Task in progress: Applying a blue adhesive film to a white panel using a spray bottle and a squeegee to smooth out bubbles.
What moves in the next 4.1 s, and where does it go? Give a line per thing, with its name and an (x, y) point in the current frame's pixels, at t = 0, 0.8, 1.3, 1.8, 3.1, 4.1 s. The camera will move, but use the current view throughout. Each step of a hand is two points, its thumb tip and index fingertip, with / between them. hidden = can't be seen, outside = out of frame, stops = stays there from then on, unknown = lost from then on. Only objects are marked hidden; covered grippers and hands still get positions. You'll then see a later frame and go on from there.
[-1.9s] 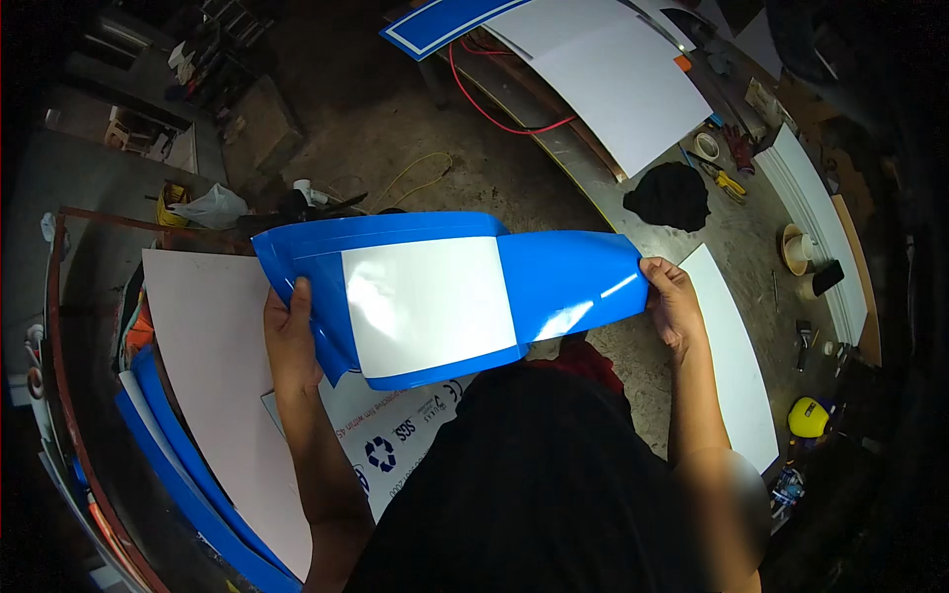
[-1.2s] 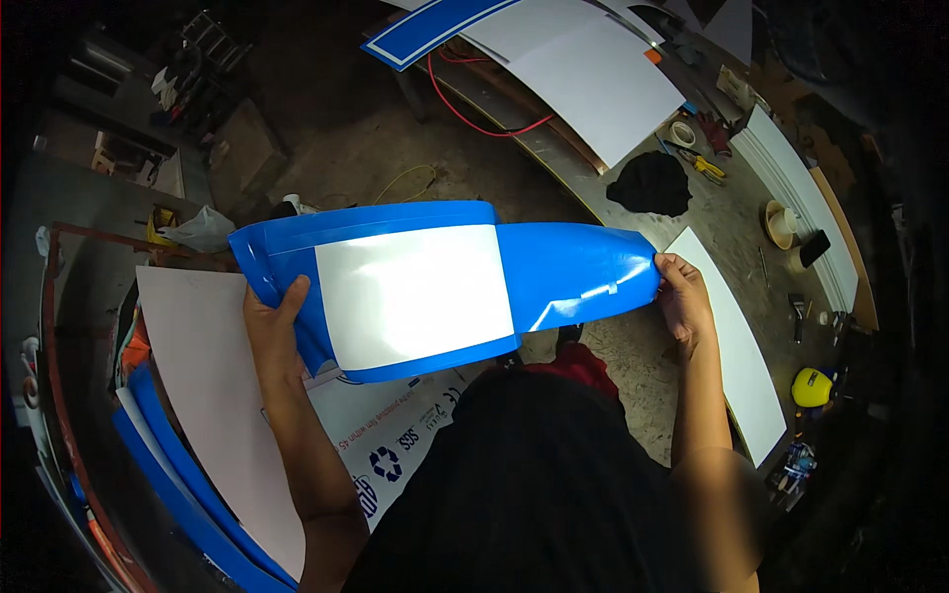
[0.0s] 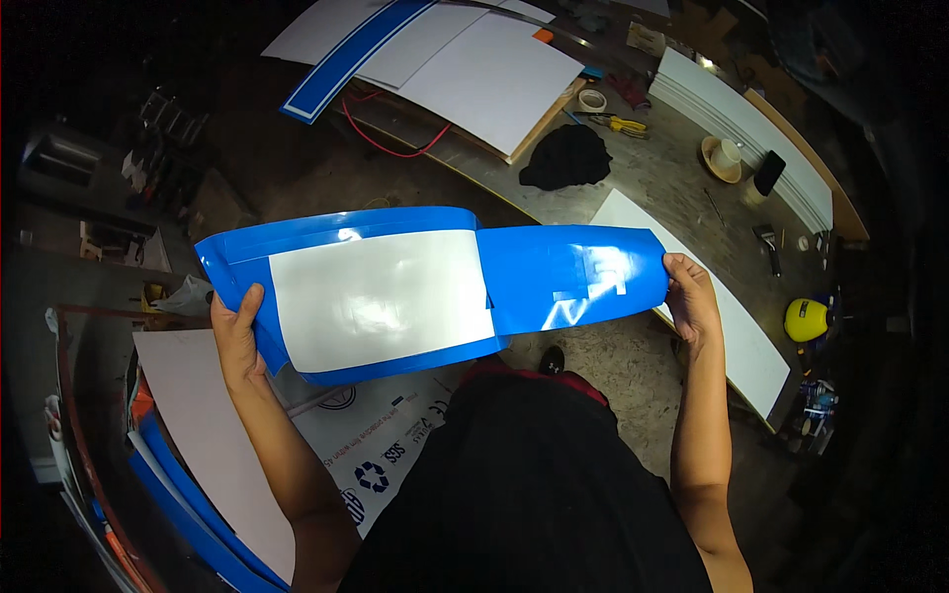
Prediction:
blue adhesive film strip: (571, 277) (638, 305) (643, 317) (654, 310) (648, 310) (664, 314)
white backing sheet with blue border: (371, 299) (440, 314) (451, 326) (446, 322) (443, 307) (432, 298)
left hand: (257, 285)/(246, 262) (328, 324)/(306, 305) (338, 326)/(314, 305) (315, 309)/(293, 283) (282, 277)/(270, 254) (259, 265)/(253, 240)
right hand: (668, 254)/(662, 262) (720, 310)/(715, 319) (726, 312)/(719, 320) (734, 302)/(725, 308) (748, 314)/(741, 316) (774, 321)/(766, 321)

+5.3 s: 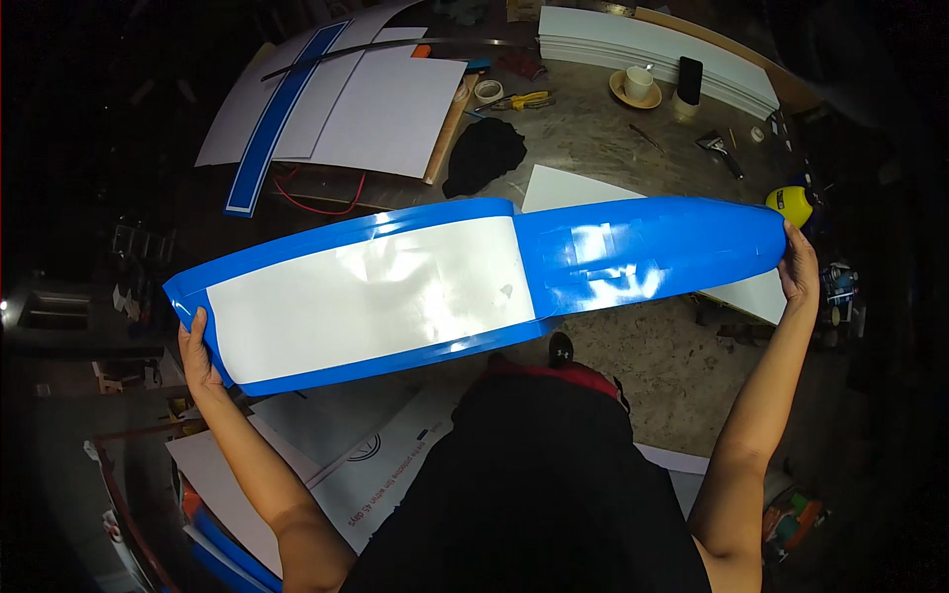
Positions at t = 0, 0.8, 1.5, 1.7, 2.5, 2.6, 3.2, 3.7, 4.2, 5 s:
blue adhesive film strip: (645, 252) (656, 250) (677, 257) (684, 256) (705, 273) (707, 275) (722, 277) (730, 280) (735, 291) (756, 327)
white backing sheet with blue border: (368, 298) (361, 290) (366, 297) (368, 297) (381, 304) (382, 307) (391, 301) (392, 303) (394, 307) (409, 337)
left hand: (201, 310)/(202, 296) (198, 308)/(201, 291) (199, 321)/(200, 306) (202, 324)/(205, 309) (219, 327)/(222, 318) (220, 326)/(222, 318) (232, 318)/(228, 314) (229, 320)/(223, 315) (228, 322)/(220, 319) (234, 348)/(226, 345)
right hand: (788, 222)/(779, 219) (820, 231)/(809, 223) (849, 244)/(838, 238) (859, 246)/(847, 241) (880, 267)/(870, 263) (883, 271)/(873, 265) (909, 276)/(900, 268) unknown

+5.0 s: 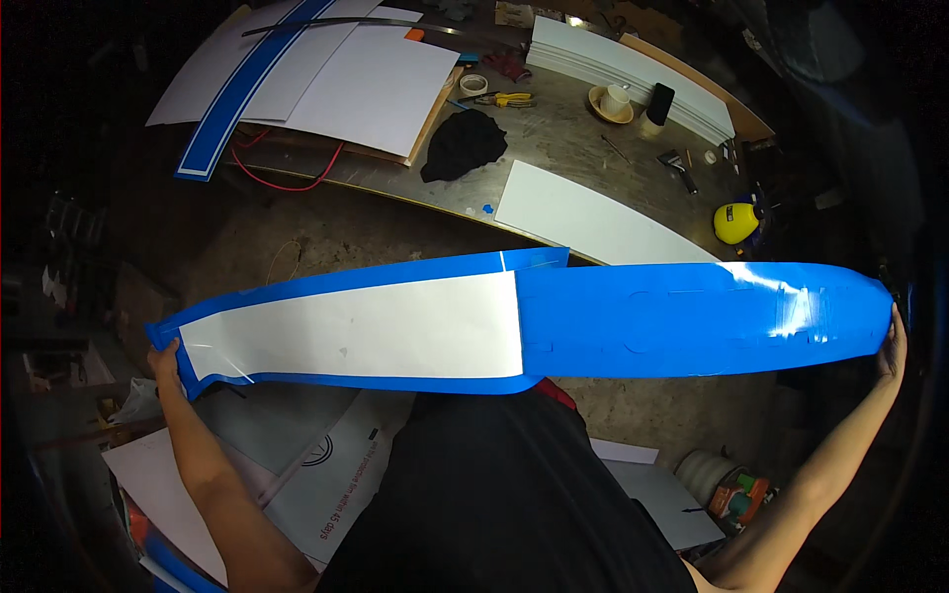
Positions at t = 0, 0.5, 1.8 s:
white backing sheet with blue border: (363, 328) (365, 344) (470, 341)
left hand: (174, 338)/(163, 334) (166, 362)/(155, 362) (296, 334)/(268, 321)

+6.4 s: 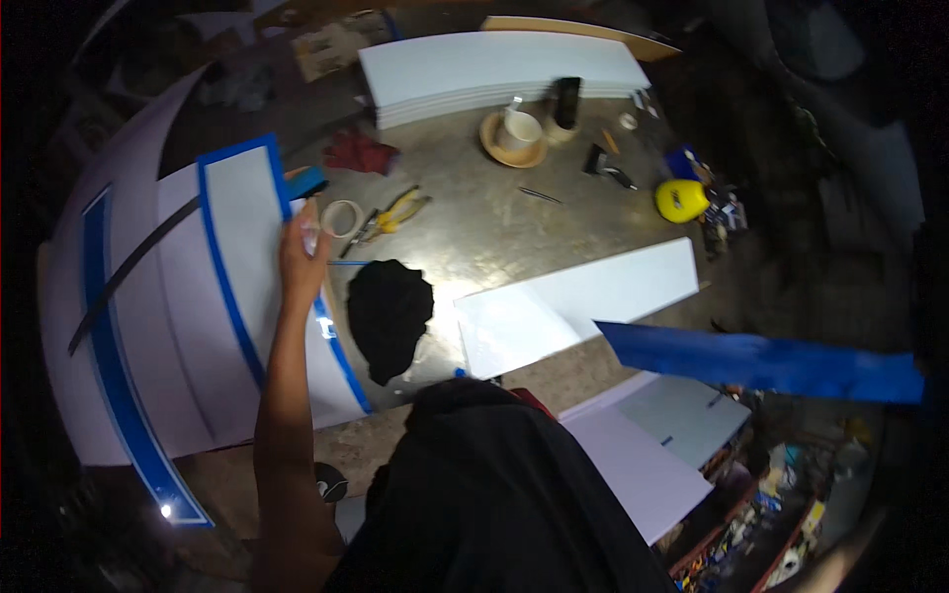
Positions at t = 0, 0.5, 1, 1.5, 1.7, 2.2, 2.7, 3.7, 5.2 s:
blue adhesive film strip: hidden hidden (789, 309) (735, 321) (681, 317) (605, 300) (581, 299) (563, 284) (563, 284)
white backing sheet with blue border: (270, 274) (263, 308) stops
yellow pump spray bottle: (681, 200) (681, 200) (681, 200) (681, 200) (681, 200) (681, 200) (681, 200) (681, 200) (638, 347)
left hand: (327, 236)/(312, 213) (561, 338)/(550, 310) (651, 332)/(642, 314) (562, 329)/(549, 304) (505, 327)/(486, 303) (463, 332)/(445, 315) (447, 337)/(423, 329) (453, 355)/(433, 356) (508, 448)/(503, 446)

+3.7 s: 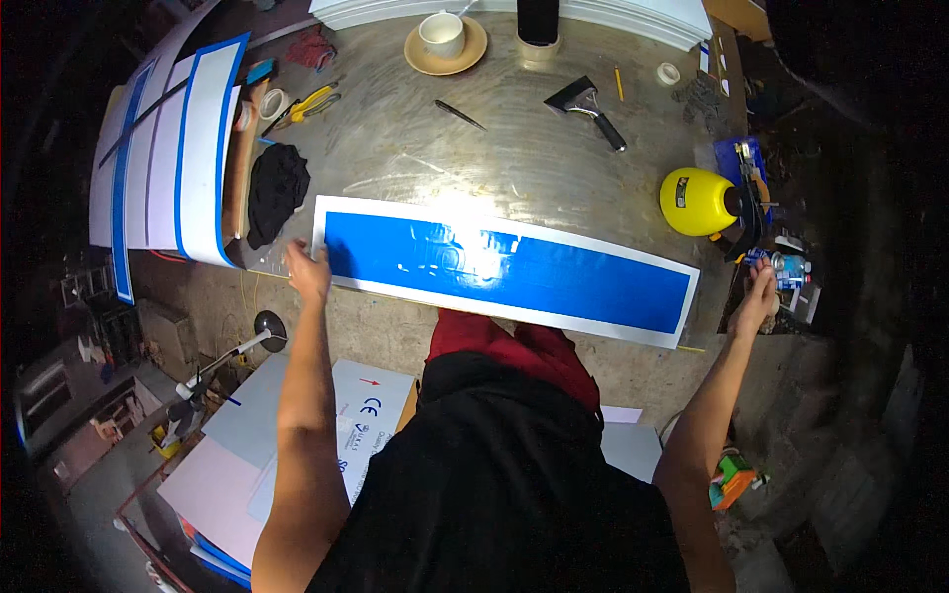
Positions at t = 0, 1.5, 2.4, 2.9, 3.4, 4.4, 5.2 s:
yellow pump spray bottle: (697, 202) (445, 341) (550, 388) (589, 393) (648, 405) (693, 419) (668, 411)
left hand: (323, 249)/(304, 241) (375, 379)/(375, 374) (372, 352)/(373, 346) (417, 367)/(417, 358) (428, 387)/(427, 379) (443, 381)/(441, 373) (441, 393)/(439, 384)
right hand: (765, 270)/(761, 261) (429, 308)/(463, 324) (566, 368)/(573, 378) (609, 383)/(610, 380) (676, 392)/(667, 399) (729, 403)/(715, 413) (697, 395)/(688, 405)

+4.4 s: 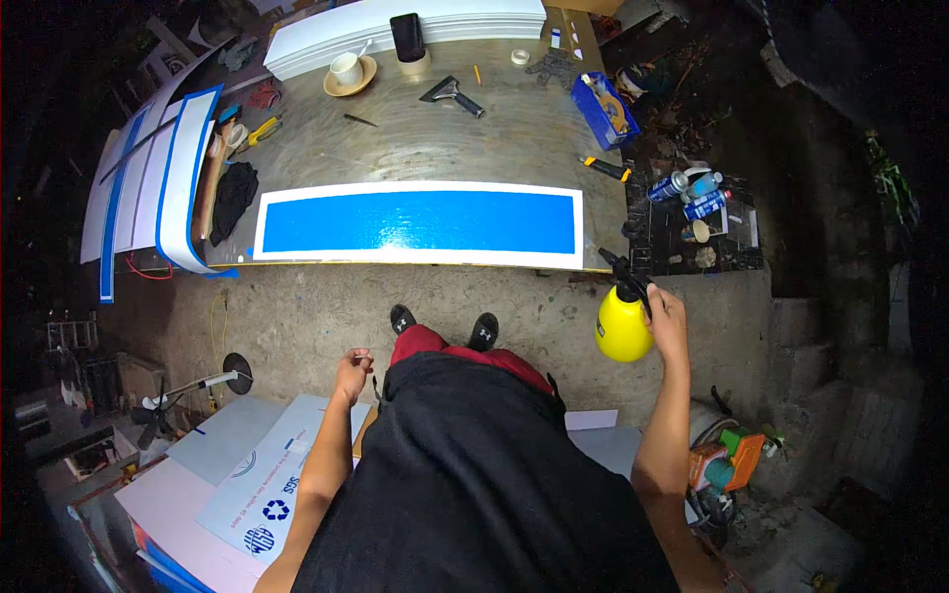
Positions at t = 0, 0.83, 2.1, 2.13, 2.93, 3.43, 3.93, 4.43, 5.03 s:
yellow pump spray bottle: (624, 325) (581, 313) (356, 232) (361, 225) (526, 112) stops
left hand: (369, 357)/(367, 351) (370, 372)/(369, 365) (330, 350)/(332, 345) (331, 351)/(332, 346) (390, 310)/(365, 289) (448, 286)/(425, 256) (446, 292)/(430, 263) (455, 277)/(435, 246) (469, 281)/(453, 244)
right hand: (651, 285)/(645, 307) (597, 274)/(600, 297) (356, 209)/(377, 209) (367, 206)/(385, 202) (548, 106)/(559, 109) (554, 112)/(565, 103) (604, 156)/(612, 153) (582, 273)/(584, 269) (558, 365)/(560, 361)

